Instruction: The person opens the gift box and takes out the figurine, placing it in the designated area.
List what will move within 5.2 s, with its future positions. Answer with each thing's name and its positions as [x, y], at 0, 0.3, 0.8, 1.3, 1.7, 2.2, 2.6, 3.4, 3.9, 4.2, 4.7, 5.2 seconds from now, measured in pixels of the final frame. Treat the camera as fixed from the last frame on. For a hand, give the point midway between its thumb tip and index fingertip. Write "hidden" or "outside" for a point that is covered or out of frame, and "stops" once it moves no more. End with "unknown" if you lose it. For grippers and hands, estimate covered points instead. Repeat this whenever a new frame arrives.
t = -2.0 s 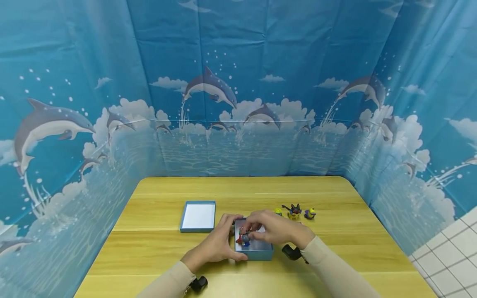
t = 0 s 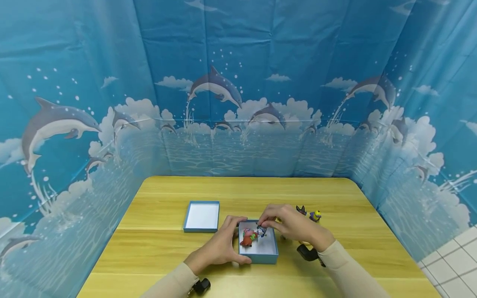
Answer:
dark blue and white figurine: [261, 231] [265, 229] [274, 225] [283, 220] [293, 219] [303, 218] [310, 219] [320, 223] [322, 228] [322, 231] stops
right hand: [268, 226] [273, 224] [281, 220] [292, 214] [301, 212] [312, 210] [318, 212] [327, 217] [330, 223] [329, 225] stops

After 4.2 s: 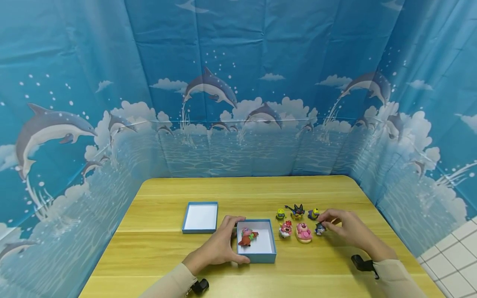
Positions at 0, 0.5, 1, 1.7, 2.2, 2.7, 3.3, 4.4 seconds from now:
right hand: [328, 223] [328, 225] [326, 226] [326, 227] [326, 224] [324, 221] [319, 221] [300, 221]

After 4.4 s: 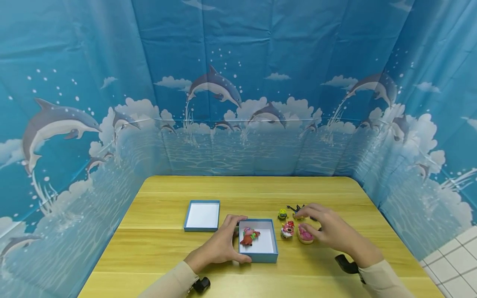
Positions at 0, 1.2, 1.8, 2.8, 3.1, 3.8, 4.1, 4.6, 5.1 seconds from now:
red-brown and green figurine: [249, 239] [249, 239] [249, 239] [248, 239] [248, 238] [250, 231] [252, 228] [259, 227] [267, 226]
right hand: [304, 222] [261, 230] [254, 239] [254, 243] [255, 243] [257, 231] [257, 229] [262, 224] [269, 223]

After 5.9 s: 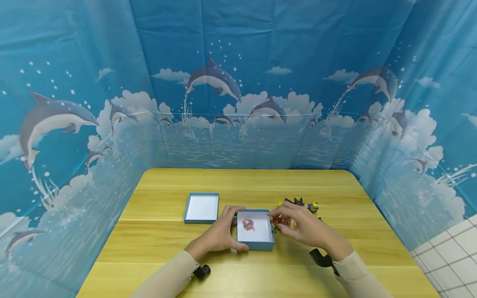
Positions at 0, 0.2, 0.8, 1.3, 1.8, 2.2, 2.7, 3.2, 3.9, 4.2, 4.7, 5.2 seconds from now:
red-brown and green figurine: [279, 223] [281, 225] [286, 231] [287, 236] [287, 237] stops
right hand: [280, 221] [283, 222] [290, 229] [292, 235] [292, 238] [294, 238] [293, 239] [293, 238] [295, 235] [294, 235] [290, 230] [281, 224]

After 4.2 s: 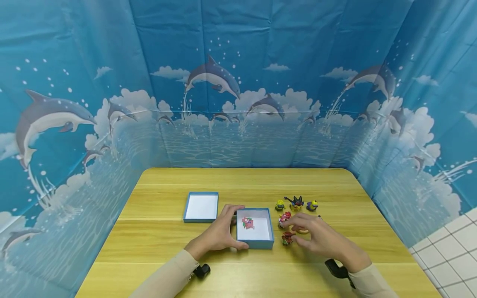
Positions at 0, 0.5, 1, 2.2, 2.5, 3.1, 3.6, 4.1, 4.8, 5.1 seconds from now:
right hand: [294, 233] [290, 228] [281, 222] [265, 222] [261, 222] [255, 224] [251, 225] stops

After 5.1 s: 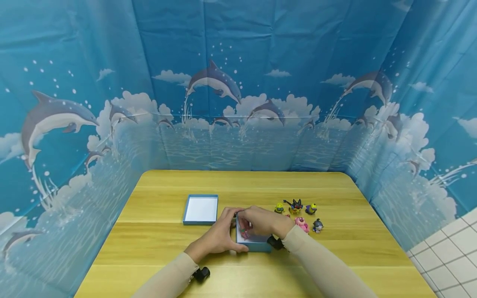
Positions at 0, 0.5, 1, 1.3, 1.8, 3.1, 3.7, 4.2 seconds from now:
small pink and green figurine: [245, 228] [246, 225] [250, 222] [254, 223] [264, 222] [296, 223] [307, 230] [309, 237]
right hand: [253, 231] [250, 229] [254, 226] [259, 226] [270, 224] [300, 226] [312, 232] [314, 239]

